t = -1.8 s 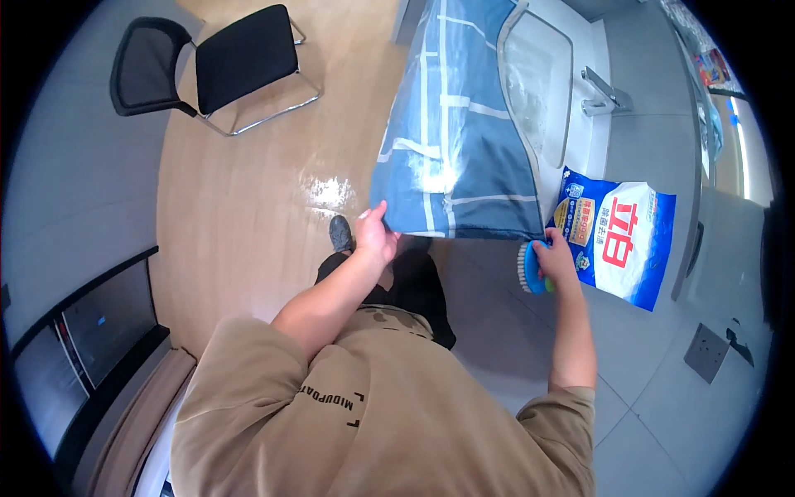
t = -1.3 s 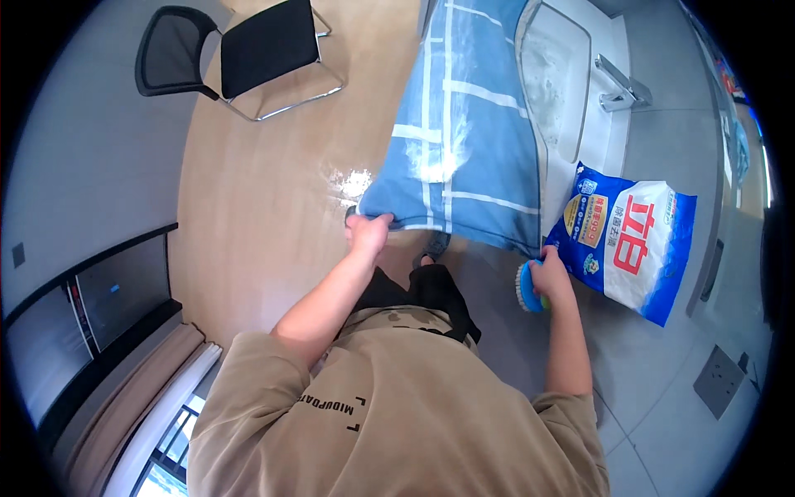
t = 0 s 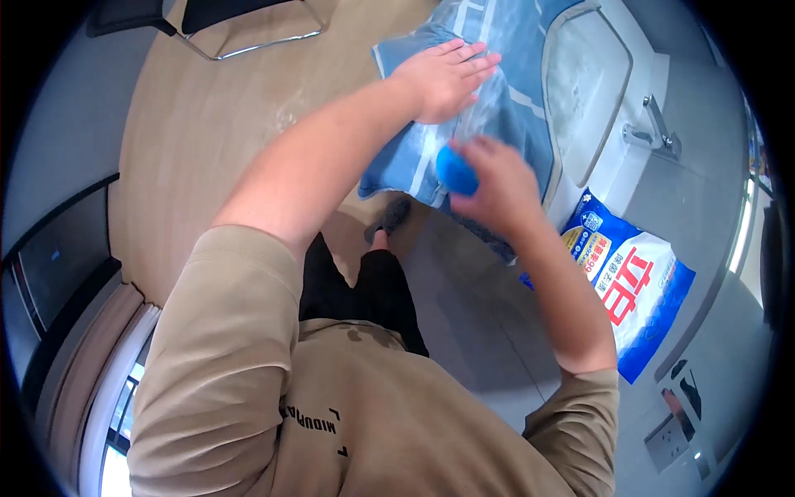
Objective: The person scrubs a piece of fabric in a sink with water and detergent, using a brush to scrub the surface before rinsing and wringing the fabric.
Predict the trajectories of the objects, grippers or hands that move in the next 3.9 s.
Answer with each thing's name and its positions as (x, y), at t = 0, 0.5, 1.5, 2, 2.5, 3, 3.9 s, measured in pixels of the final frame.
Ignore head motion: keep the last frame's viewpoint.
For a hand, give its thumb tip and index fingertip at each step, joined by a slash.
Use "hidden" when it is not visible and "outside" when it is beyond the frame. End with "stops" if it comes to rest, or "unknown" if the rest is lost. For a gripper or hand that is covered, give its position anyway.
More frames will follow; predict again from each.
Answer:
blue fabric with white stripes: (491, 106) (489, 109) (483, 106) (479, 109) (487, 112) (481, 96) (491, 88)
blue and green scrub brush: (458, 170) (469, 167) (477, 147) (484, 148) (472, 193) (479, 171) (424, 198)
left hand: (471, 92)/(491, 64) (477, 91)/(496, 66) (475, 94)/(492, 68) (473, 94)/(493, 66) (475, 100)/(494, 69) (397, 200)/(421, 122) (436, 133)/(474, 122)
right hand: (461, 196)/(451, 149) (470, 194)/(469, 144) (472, 179)/(473, 134) (477, 165)/(490, 124) (460, 207)/(485, 174) (455, 179)/(489, 157) (418, 214)/(448, 178)

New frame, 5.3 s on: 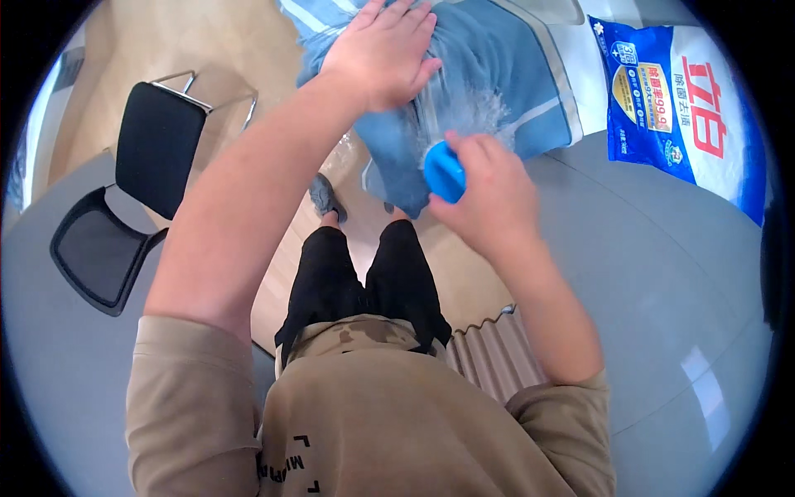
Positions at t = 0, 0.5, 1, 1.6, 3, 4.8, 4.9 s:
blue fabric with white stripes: (450, 56) (454, 64) (447, 66) (444, 69) (436, 36) (379, 28) (379, 45)
blue and green scrub brush: (445, 171) (494, 164) (476, 132) (493, 166) (512, 160) (453, 101) (440, 122)
left hand: (436, 61)/(429, 14) (437, 78)/(440, 24) (431, 88)/(420, 29) (431, 87)/(420, 29) (435, 85)/(428, 30) (483, 191)/(476, 181) (475, 190)/(457, 182)
right hand: (439, 196)/(446, 139) (489, 189)/(491, 139) (478, 167)/(481, 118) (484, 178)/(493, 129) (500, 176)/(516, 128) (461, 131)/(471, 76) (453, 154)/(451, 99)

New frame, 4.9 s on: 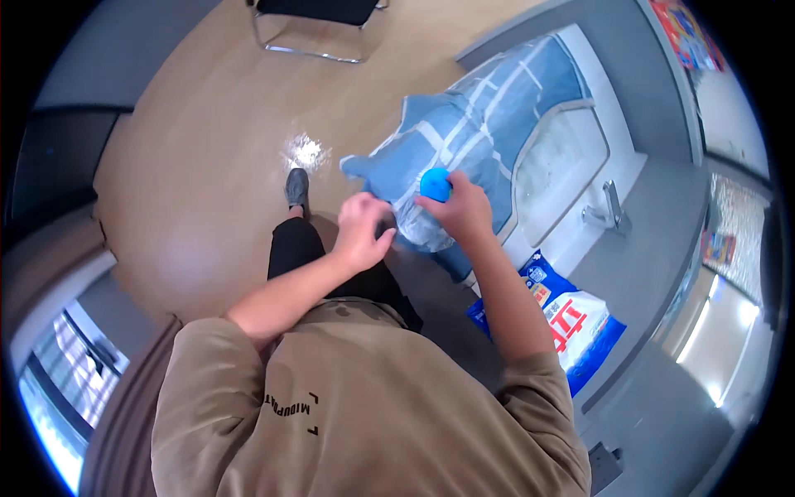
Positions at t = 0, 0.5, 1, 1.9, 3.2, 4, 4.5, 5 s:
blue fabric with white stripes: (470, 137) (454, 143) (453, 145) (452, 147) (445, 165) (447, 167) (455, 162) (455, 155)
blue and green scrub brush: (436, 185) (430, 192) (425, 196) (440, 174) (431, 212) (470, 197) (490, 145) (487, 124)
left hand: (396, 232)/(393, 218) (399, 197)/(403, 203) (412, 211)/(409, 221) (403, 211)/(409, 212) (414, 213)/(414, 208) (412, 213)/(416, 205) (409, 220)/(411, 216) (400, 222)/(404, 217)
right hand: (421, 200)/(452, 186) (418, 206)/(440, 195) (414, 209)/(437, 200) (431, 189)/(447, 181) (428, 218)/(445, 212) (448, 199)/(465, 202) (462, 149)/(480, 148) (468, 132)/(487, 132)

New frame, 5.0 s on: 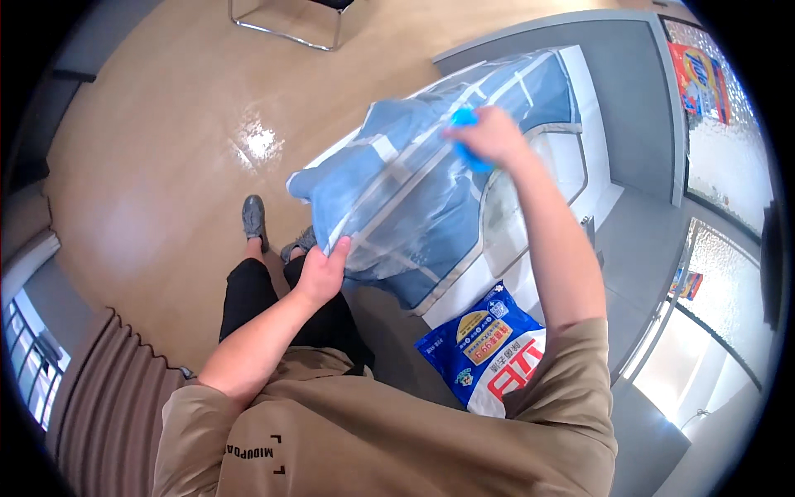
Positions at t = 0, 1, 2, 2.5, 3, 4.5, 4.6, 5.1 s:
blue fabric with white stripes: (422, 168) (430, 158) (429, 149) (476, 133) (473, 127) (472, 135) (467, 134) (459, 136)
blue and green scrub brush: (467, 137) (406, 178) (456, 115) (534, 74) (551, 70) (529, 71) (477, 107) (476, 113)
left hand: (347, 241)/(353, 234) (344, 248)/(352, 236) (332, 265)/(308, 235) (457, 190)/(462, 139) (454, 191)/(459, 142) (453, 182)/(454, 129) (449, 173)/(442, 116) (448, 172)/(446, 115)
right hand: (443, 144)/(465, 146) (402, 182)/(424, 175) (453, 118)/(468, 118) (516, 64)/(523, 66) (538, 53)/(546, 65) (511, 67)/(519, 71) (476, 94)/(486, 93) (469, 101)/(486, 102)

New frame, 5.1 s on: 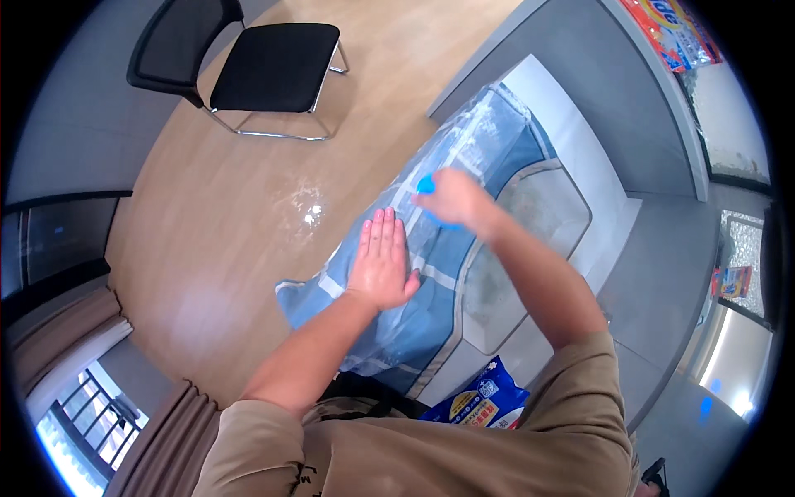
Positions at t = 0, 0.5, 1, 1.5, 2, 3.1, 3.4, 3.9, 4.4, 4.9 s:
blue fabric with white stripes: (416, 236) (418, 242) (416, 236) (420, 228) (422, 232) (426, 243) (411, 259) (413, 259) (417, 257) (410, 259)
blue and green scrub brush: (434, 200) (442, 181) (450, 161) (394, 256) (382, 278) (405, 243) (366, 339) (363, 339) (376, 306) (361, 347)
left hand: (414, 273)/(396, 221) (410, 271)/(393, 217) (474, 142)/(488, 136) (496, 167)/(515, 142) (495, 167)/(515, 135) (501, 168)/(524, 134) (501, 162)/(525, 129) stops
right hand: (419, 194)/(445, 182) (422, 177)/(442, 168) (439, 167)/(460, 165) (356, 250)/(378, 272) (344, 264)/(361, 284) (379, 248)/(389, 275) (334, 314)/(346, 340) (327, 317)/(339, 340) (344, 293)/(354, 315) (328, 322)/(337, 344)

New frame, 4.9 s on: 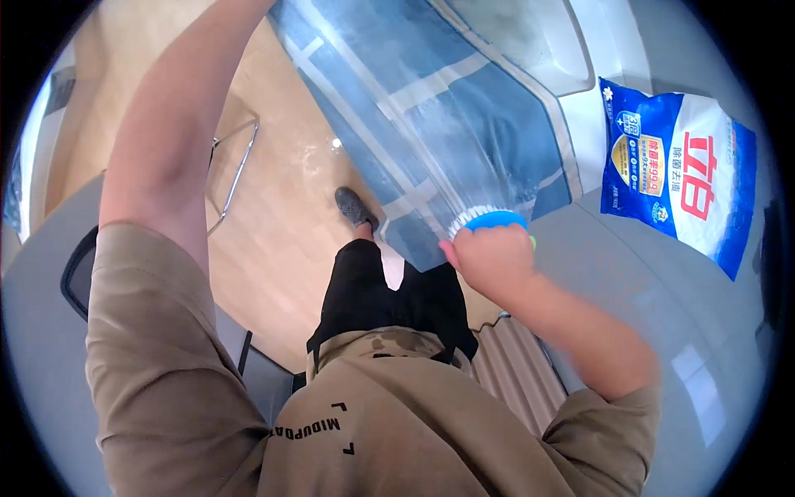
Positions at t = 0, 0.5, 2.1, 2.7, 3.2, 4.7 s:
blue fabric with white stripes: (420, 97) (415, 96) (439, 102) (435, 90) (462, 152) (403, 78)
blue and green scrub brush: (489, 222) (479, 210) (496, 266) (583, 153) (591, 151) (591, 142)
left hand: outside outside outside (467, 226)/(438, 182) (462, 231)/(448, 192) (388, 222)/(429, 167)
right hand: (439, 240)/(469, 245) (420, 227)/(450, 228) (468, 274)/(492, 283) (581, 142)/(587, 130) (459, 322)/(450, 313) (574, 153)/(605, 129)

